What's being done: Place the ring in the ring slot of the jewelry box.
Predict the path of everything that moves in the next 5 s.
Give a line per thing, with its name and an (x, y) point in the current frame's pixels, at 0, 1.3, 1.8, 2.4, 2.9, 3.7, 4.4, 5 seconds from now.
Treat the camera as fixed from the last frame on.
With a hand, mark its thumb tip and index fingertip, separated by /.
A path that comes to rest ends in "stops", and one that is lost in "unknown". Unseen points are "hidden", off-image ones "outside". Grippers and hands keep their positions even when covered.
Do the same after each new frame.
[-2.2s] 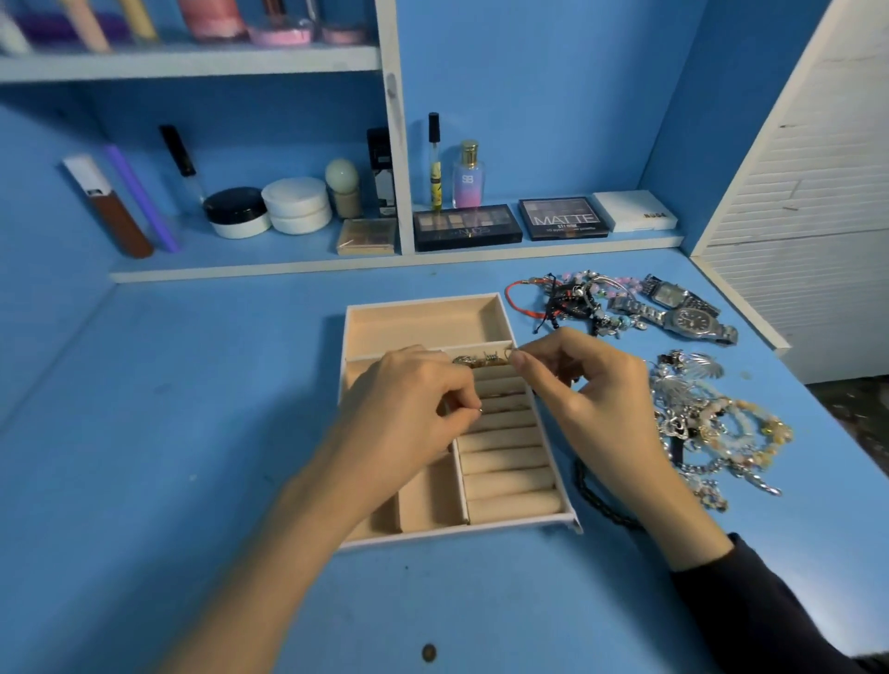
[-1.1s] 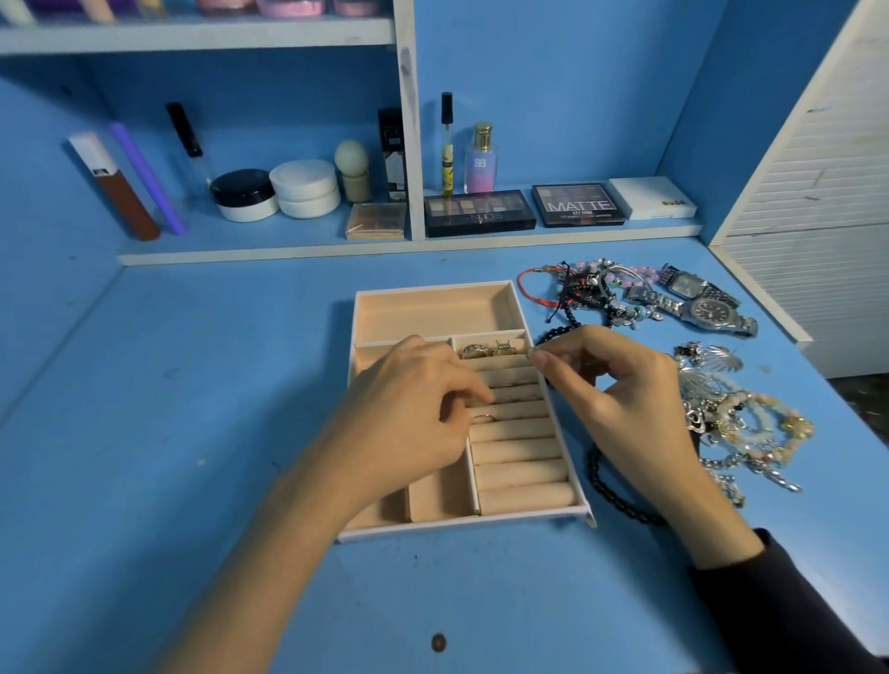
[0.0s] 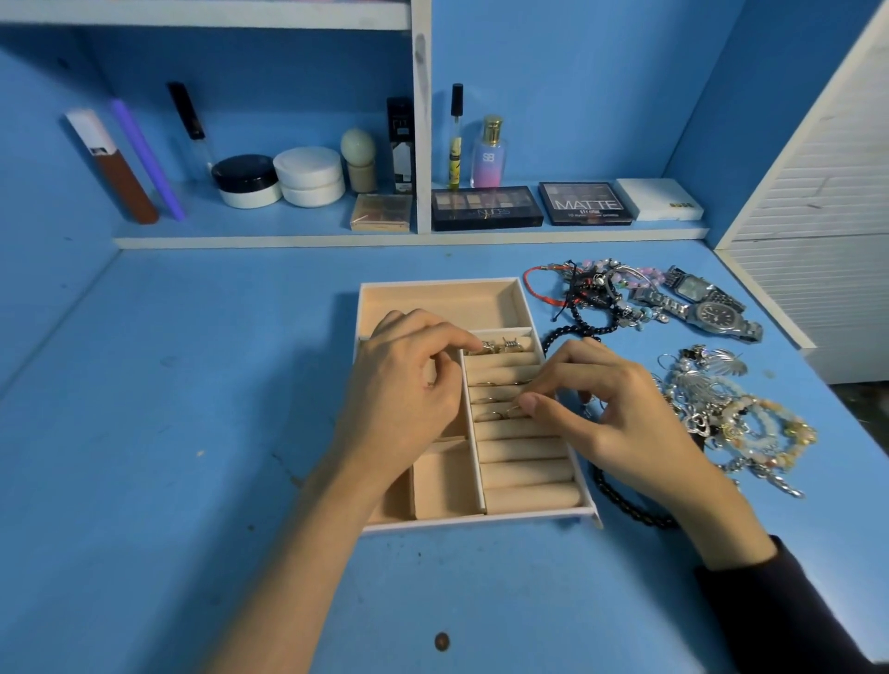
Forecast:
thin metal ring: hidden hidden (651, 384) (658, 329) (689, 302) (688, 303) (658, 316) (539, 403)
thin metal ring: hidden hidden hidden hidden hidden (626, 374) (591, 338) (506, 387)
left hand: (440, 350)/(482, 345) (478, 352)/(510, 354) (610, 349)/(643, 357) (610, 349)/(636, 351) (659, 371)/(667, 369) (635, 377)/(637, 363) (590, 339)/(598, 342) (505, 394)/(511, 392)
right hand: (519, 399)/(516, 413) (591, 356)/(593, 362) (634, 383)/(655, 373) (653, 325)/(652, 328) (698, 294)/(693, 296) (692, 296)/(686, 303) (660, 313)/(654, 309) (546, 405)/(537, 397)

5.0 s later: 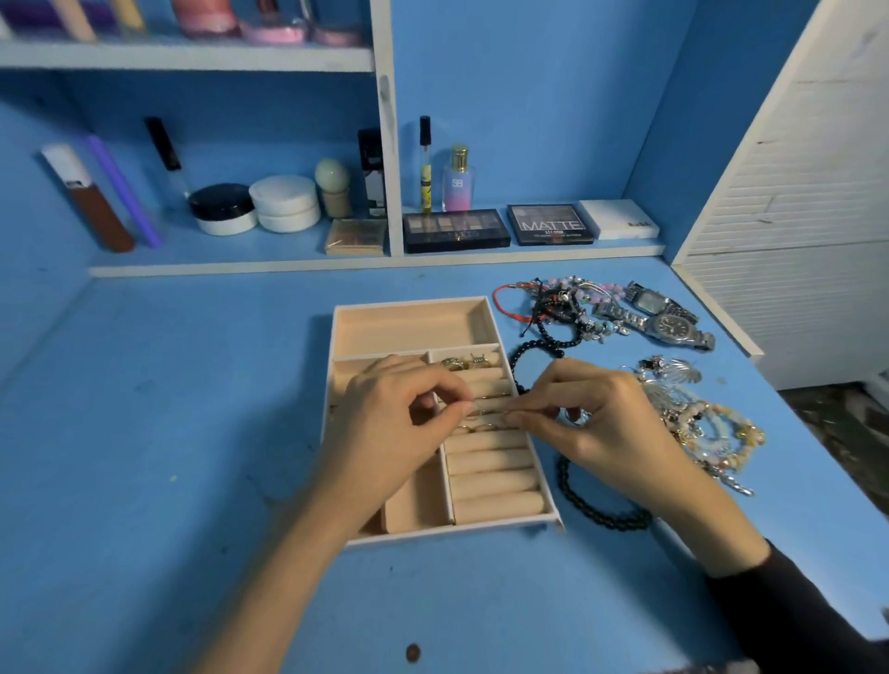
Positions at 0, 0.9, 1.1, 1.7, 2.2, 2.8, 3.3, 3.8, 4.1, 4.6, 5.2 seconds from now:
thin metal ring: (471, 402) (467, 391) (467, 390) (469, 406) (466, 443) (467, 449) hidden hidden hidden hidden (455, 451)
thin silver ring: hidden hidden hidden hidden hidden hidden hidden hidden (588, 392) (588, 392) (586, 353)
left hand: (472, 408)/(476, 406) (459, 395)/(465, 387) (459, 395)/(465, 385) (465, 409)/(465, 407) (459, 444)/(456, 451) (450, 458)/(477, 453) (464, 419)/(495, 419) (560, 357)/(584, 349) (536, 353)/(563, 338) (524, 344)/(550, 326) (546, 360)/(560, 351)
right hand: (510, 418)/(502, 410) (510, 430)/(511, 429) (507, 424)/(509, 428) (508, 366)/(515, 365) (528, 357)/(527, 366) (528, 360)/(525, 369) (579, 334)/(577, 343) (587, 380)/(591, 363) (578, 388)/(588, 371) (580, 389)/(592, 382) (587, 363)/(588, 342)

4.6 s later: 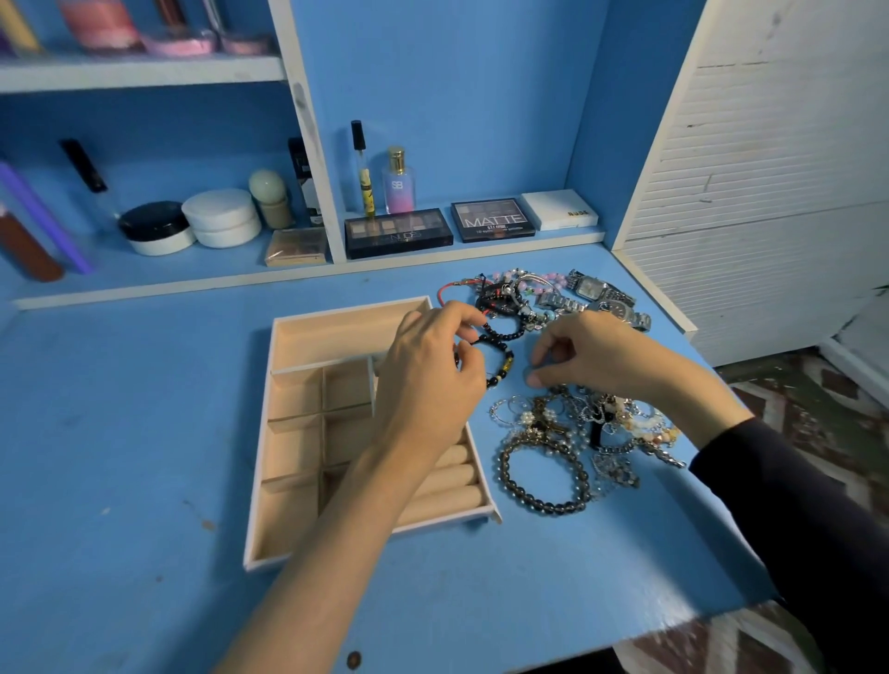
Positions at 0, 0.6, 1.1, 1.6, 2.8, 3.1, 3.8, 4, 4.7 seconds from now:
thin silver ring: (531, 382) (524, 343) (528, 330) (532, 329) (535, 329) (532, 329) (456, 376) (456, 376) (455, 391)
thin silver ring: hidden hidden hidden (503, 390) (494, 373) (496, 363) (431, 426) (431, 432) (432, 449)
left hand: (458, 341)/(482, 321) (486, 354)/(500, 344) (496, 387)/(512, 373) (500, 394)/(513, 387) (494, 378)/(497, 366) (495, 371)/(498, 361) (435, 428)/(438, 429) (433, 436)/(435, 438) (411, 443)/(454, 438)
right hand: (523, 380)/(533, 372) (525, 354)/(523, 333) (527, 340)/(531, 318) (531, 340)/(533, 317) (536, 339)/(538, 316) (534, 336)/(531, 310) (462, 382)/(454, 373) (462, 383)/(454, 373) (459, 397)/(451, 390)

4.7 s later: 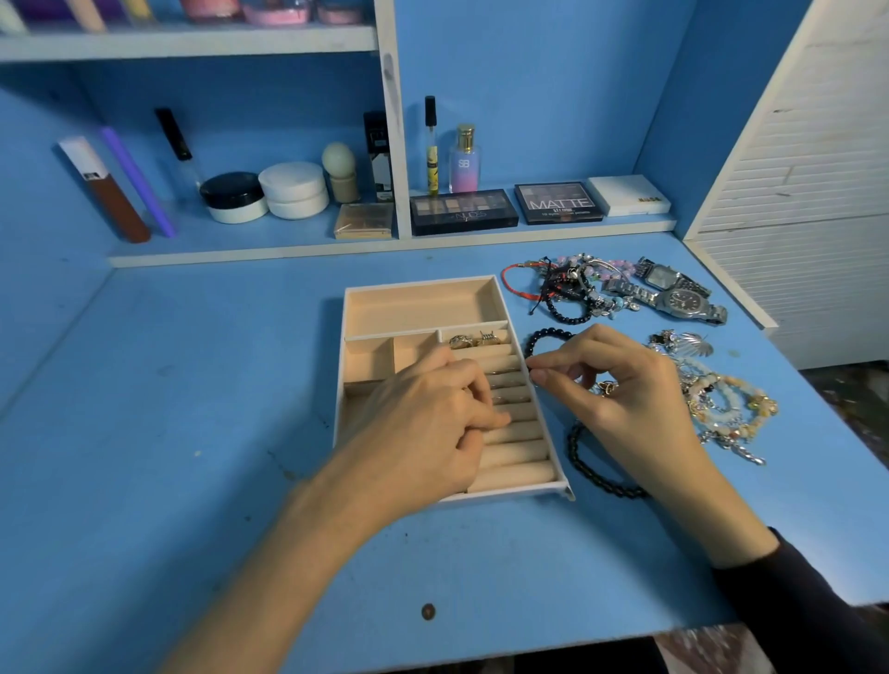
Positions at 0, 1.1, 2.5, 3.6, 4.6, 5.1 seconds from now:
thin silver ring: (529, 368) (514, 416) hidden hidden hidden hidden
slim silver ring: hidden hidden hidden (614, 337) (632, 300) (639, 296)
left hand: (485, 415)/(526, 414) (435, 360)/(475, 349) (553, 346)/(581, 337) (593, 329)/(610, 330) (603, 336)/(612, 341) (602, 350)/(618, 344)
right hand: (533, 374)/(526, 367) (520, 414)/(502, 403) (639, 316)/(628, 312) (605, 341)/(607, 329) (637, 300)/(647, 301) (645, 296)/(656, 298)

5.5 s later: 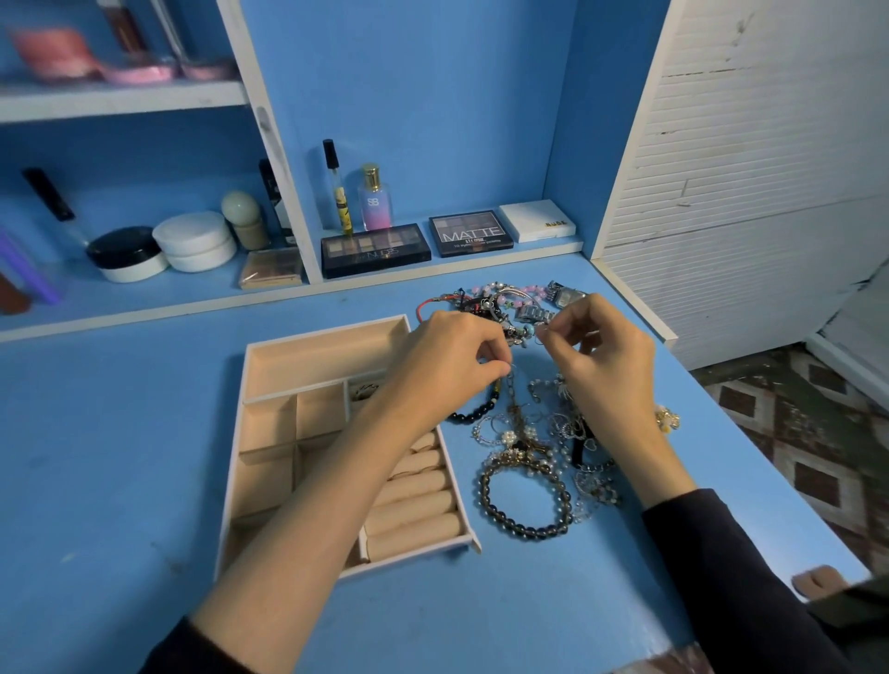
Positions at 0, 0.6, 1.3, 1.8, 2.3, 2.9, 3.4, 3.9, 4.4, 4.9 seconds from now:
slim silver ring: (538, 329) (512, 349) (406, 449) (414, 455) (400, 481) (401, 491) (404, 498) (412, 496) stops
slim metal ring: (510, 366) (469, 368) (400, 466) (399, 495) stops
left hand: (512, 362)/(515, 364) (467, 367)/(469, 365) (384, 477)/(382, 478) (378, 517)/(384, 527) (314, 437)/(349, 419) (308, 444)/(344, 425) (312, 449)/(348, 425) (363, 428)/(387, 407) (473, 383)/(502, 377) (464, 386)/(494, 385)
right hand: (544, 329)/(554, 333) (515, 349)/(529, 351) (414, 451)/(421, 454) (421, 453)/(432, 456) (426, 479)/(419, 485) (411, 492)/(411, 487) (406, 493)/(407, 499) (455, 422)/(444, 420) (522, 399)/(518, 400) (529, 405)/(524, 412)

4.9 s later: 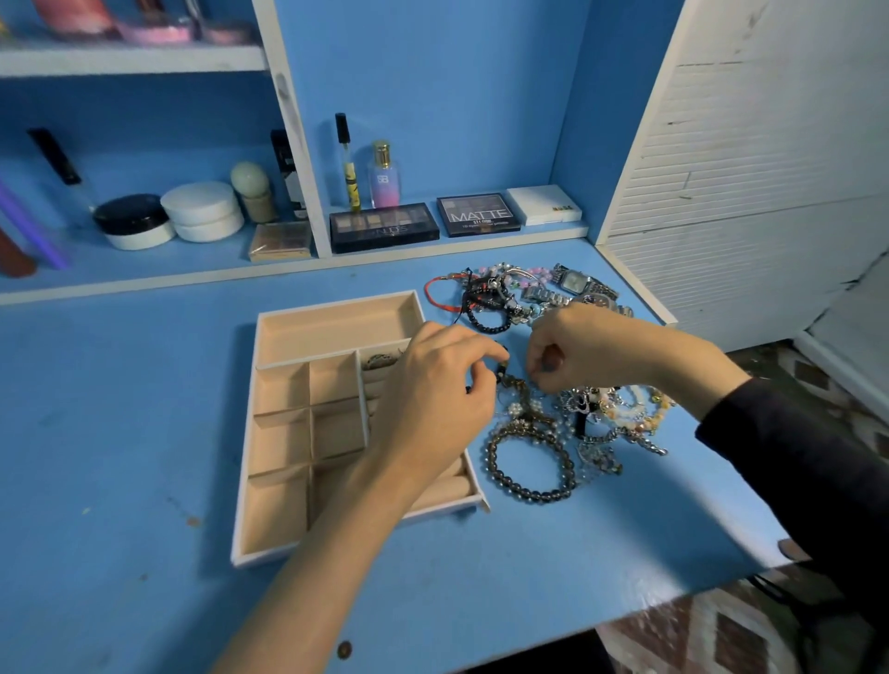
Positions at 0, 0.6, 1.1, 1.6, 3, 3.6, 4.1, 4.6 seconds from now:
thin silver hoop ring: (535, 382) (525, 332) (534, 326) (538, 324) (520, 345) (446, 445) (444, 451) (443, 456)
thin silver hoop ring: hidden hidden (506, 394) (506, 395) (469, 377) (405, 425) (410, 428) (428, 475)
left hand: (476, 357)/(504, 358) (504, 367)/(514, 367) (515, 387)/(517, 381) (511, 385)/(509, 389) (471, 379)/(478, 371) (403, 430)/(405, 426) (408, 433)/(410, 431) (434, 465)/(428, 471)
right hand: (535, 380)/(530, 386) (538, 328)/(541, 333) (545, 326)/(550, 330) (549, 322)/(552, 327) (528, 341)/(530, 344) (457, 436)/(461, 437) (452, 445)/(455, 451) (460, 355)/(462, 367)

